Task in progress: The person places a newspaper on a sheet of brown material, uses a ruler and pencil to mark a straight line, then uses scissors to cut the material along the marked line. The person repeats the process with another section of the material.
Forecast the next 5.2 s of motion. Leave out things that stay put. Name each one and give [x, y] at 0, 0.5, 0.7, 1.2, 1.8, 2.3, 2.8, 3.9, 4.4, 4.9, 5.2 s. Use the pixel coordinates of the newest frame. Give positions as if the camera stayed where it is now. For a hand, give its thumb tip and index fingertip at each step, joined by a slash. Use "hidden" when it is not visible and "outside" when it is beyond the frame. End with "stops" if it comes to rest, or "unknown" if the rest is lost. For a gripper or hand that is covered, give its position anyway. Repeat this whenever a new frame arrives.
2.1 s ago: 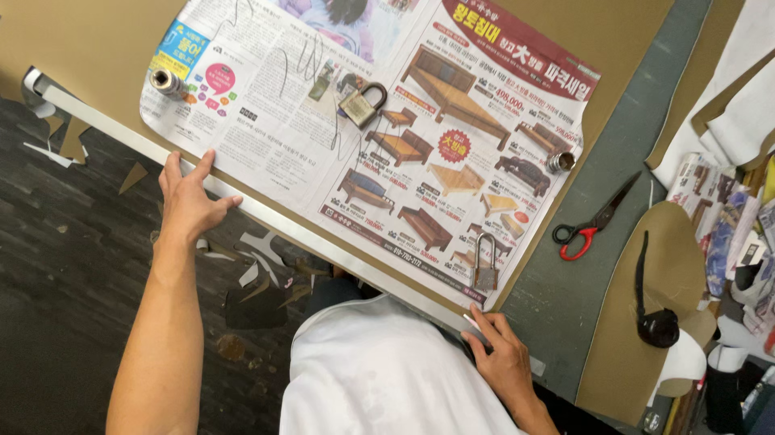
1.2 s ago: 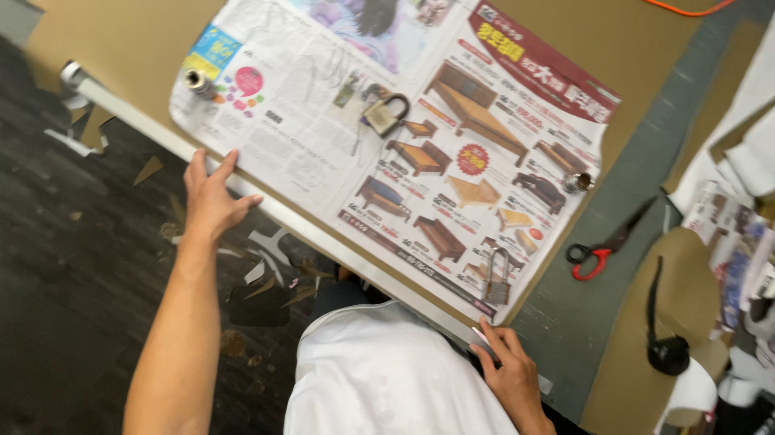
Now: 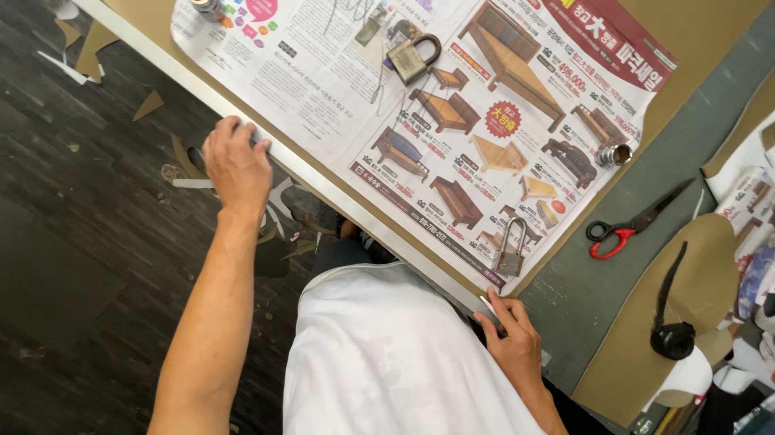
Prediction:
long metal ruler: [305, 172] [309, 175] [306, 169] [299, 165] [298, 164] [302, 179] [317, 171] [338, 179] [368, 219] outside outside
white marking pencil: [489, 307] [491, 298] [454, 260] [352, 193] [441, 247] [522, 297] [465, 259] [541, 336] [589, 361] [738, 157] [748, 70]
left hand: [269, 143]/[252, 125] [327, 196]/[248, 124] [329, 194]/[249, 124] [331, 192]/[248, 123] [328, 194]/[249, 125] [312, 191]/[251, 130] [442, 309]/[454, 285] [433, 307]/[462, 283] [340, 209]/[374, 178] outside outside
right hand: [476, 317]/[489, 287] [491, 309]/[491, 275] [448, 263]/[444, 240] [370, 205]/[357, 189] [326, 168]/[320, 166] [535, 300]/[511, 286] [461, 262]/[449, 247] [510, 348]/[526, 328] [547, 379]/[560, 357] [667, 182]/[688, 160] [675, 83]/[700, 75]

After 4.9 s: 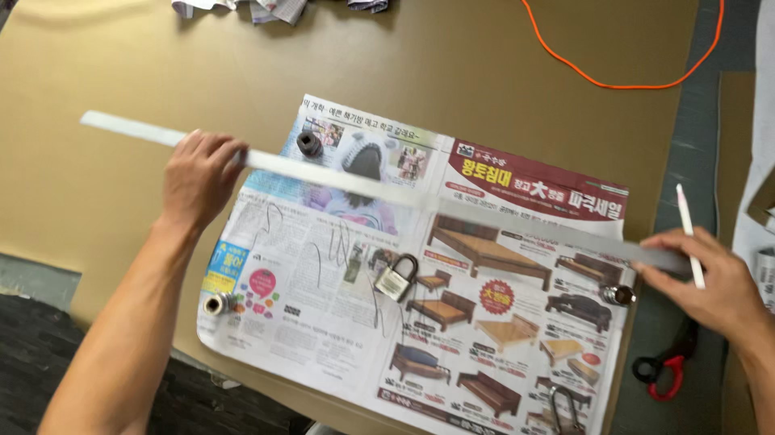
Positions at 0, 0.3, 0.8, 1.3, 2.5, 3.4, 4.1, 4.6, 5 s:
long metal ruler: [381, 190] [384, 117] [407, 106] [413, 108] [410, 116] [402, 106] [394, 100] [404, 106] [404, 101]
white marking pencil: [690, 236] [652, 158] [686, 171] [683, 182] [657, 203] [664, 183] stops
left hand: [244, 154]/[243, 146] [282, 103]/[278, 85] [296, 87]/[299, 78] [301, 89]/[306, 79] [292, 76]/[285, 59] [294, 79]/[301, 68] [300, 83]/[308, 72] [298, 74]/[303, 61] [391, 115]/[389, 96]
right hand: [645, 273]/[650, 248] [601, 182]/[617, 170] [641, 181]/[656, 159] [650, 188]/[659, 170] [629, 205]/[633, 199] [637, 191]/[639, 180] [638, 183]/[637, 175] [634, 183]/[631, 181] [638, 187]/[634, 182]

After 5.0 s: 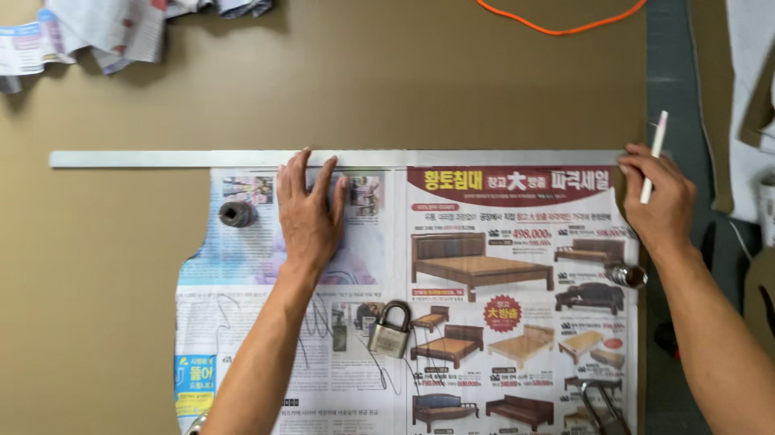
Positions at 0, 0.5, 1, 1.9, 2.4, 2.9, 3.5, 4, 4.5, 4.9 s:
long metal ruler: [345, 158] [378, 170] [387, 168] [369, 162] [360, 156] [350, 153] [372, 154] [349, 151] [354, 154] [331, 109]
white marking pencil: [654, 157] [668, 168] [723, 194] [521, 129] [418, 133] [411, 134] [253, 125] [730, 132] [692, 182] [671, 208]
left hand: [337, 184]/[327, 164] [347, 189]/[337, 175] [339, 192]/[336, 171] [328, 190]/[318, 162] [326, 182]/[313, 152] [328, 180]/[311, 149] [329, 180]/[311, 153] [328, 182]/[313, 151] [327, 164]/[316, 149] [308, 116]/[302, 101]
right hand: [630, 169]/[625, 165] [653, 190]/[639, 176] [699, 204]/[693, 186] [526, 107]/[510, 125] [414, 129]/[403, 131] [400, 133]/[390, 133] [235, 120]/[237, 124] [714, 130]/[704, 133] [676, 201]/[686, 183] [656, 231]/[667, 217]

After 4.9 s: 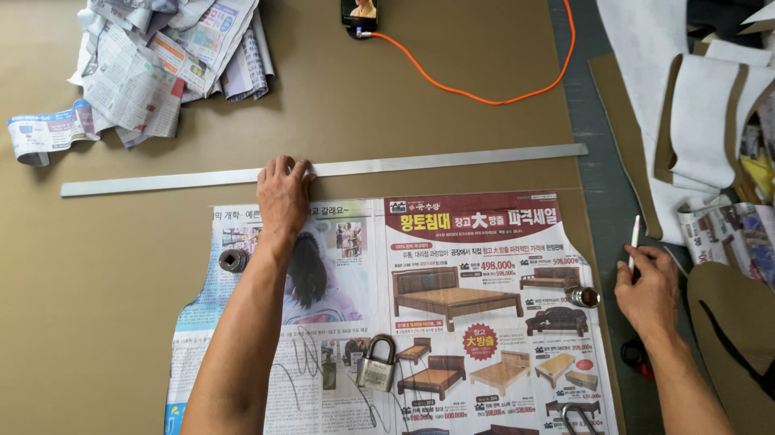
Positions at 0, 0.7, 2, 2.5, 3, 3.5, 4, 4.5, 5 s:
long metal ruler: [329, 169] [333, 195] [333, 195] [333, 195] hidden hidden hidden hidden hidden
white marking pencil: [633, 245] [644, 284] stops
scissors with red and black handles: [637, 353] [637, 353] [721, 418] outside outside outside outside outside outside
left hand: [310, 175]/[306, 163] [351, 428]/[354, 405] outside outside outside outside outside stops
right hand: [621, 265]/[628, 252] [644, 336]/[658, 326] [675, 413]/[696, 367] outside/[748, 424] outside outside outside outside outside

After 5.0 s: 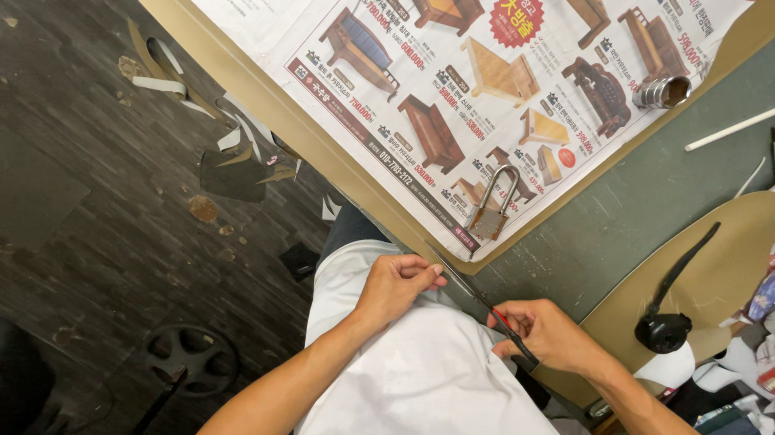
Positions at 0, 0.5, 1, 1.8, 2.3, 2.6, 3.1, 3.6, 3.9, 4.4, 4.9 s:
scissors with red and black handles: [484, 303] [464, 282] [444, 266] [469, 276] [461, 271] [463, 279] [463, 277] [462, 278] [457, 276] [453, 273] [449, 270]
left hand: [438, 270]/[442, 273] [436, 269]/[440, 274] [432, 274]/[435, 280] [362, 192]/[366, 201] [365, 188]/[363, 200] [366, 190]/[364, 203] [367, 192]/[366, 206] [366, 193]/[365, 207] stops
right hand: [490, 358]/[494, 333] [465, 338]/[472, 314] [436, 315]/[446, 293] [478, 328]/[475, 306] [464, 320]/[470, 299] [469, 331]/[471, 313] [469, 326]/[468, 306] [462, 326]/[469, 306] [457, 325]/[464, 304] [450, 321]/[458, 301] [441, 313]/[451, 291]

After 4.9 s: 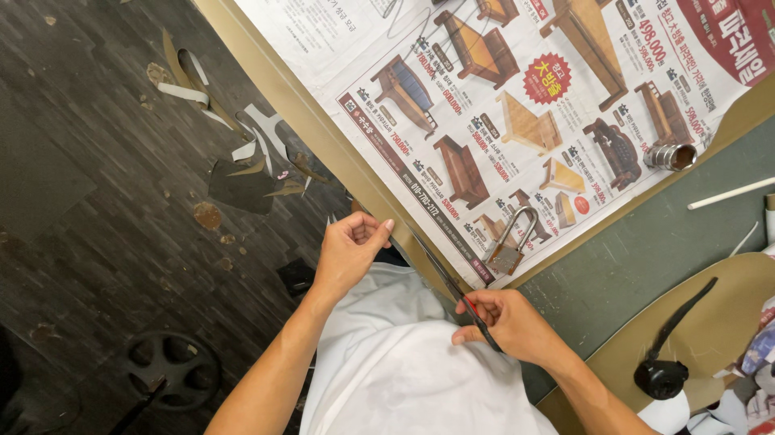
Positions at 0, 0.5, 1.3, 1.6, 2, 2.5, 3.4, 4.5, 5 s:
scissors with red and black handles: [461, 297] [454, 282] [424, 248] [423, 244] [406, 226] [375, 181] [331, 134] [449, 281] [305, 229]
left hand: [389, 223]/[387, 233] [387, 224]/[386, 232] [390, 226]/[389, 231] [391, 225]/[390, 231] [392, 230]/[390, 235] [386, 242]/[387, 240] [378, 256]/[362, 258] [348, 78]/[360, 85] [435, 269]/[443, 281]
right hand: [453, 339]/[461, 318] [443, 327]/[455, 308] [417, 295]/[430, 276] [412, 290]/[426, 273] [394, 268]/[409, 253] [358, 227]/[375, 215] [310, 171]/[335, 165] [417, 265]/[417, 262] [292, 197]/[289, 199]

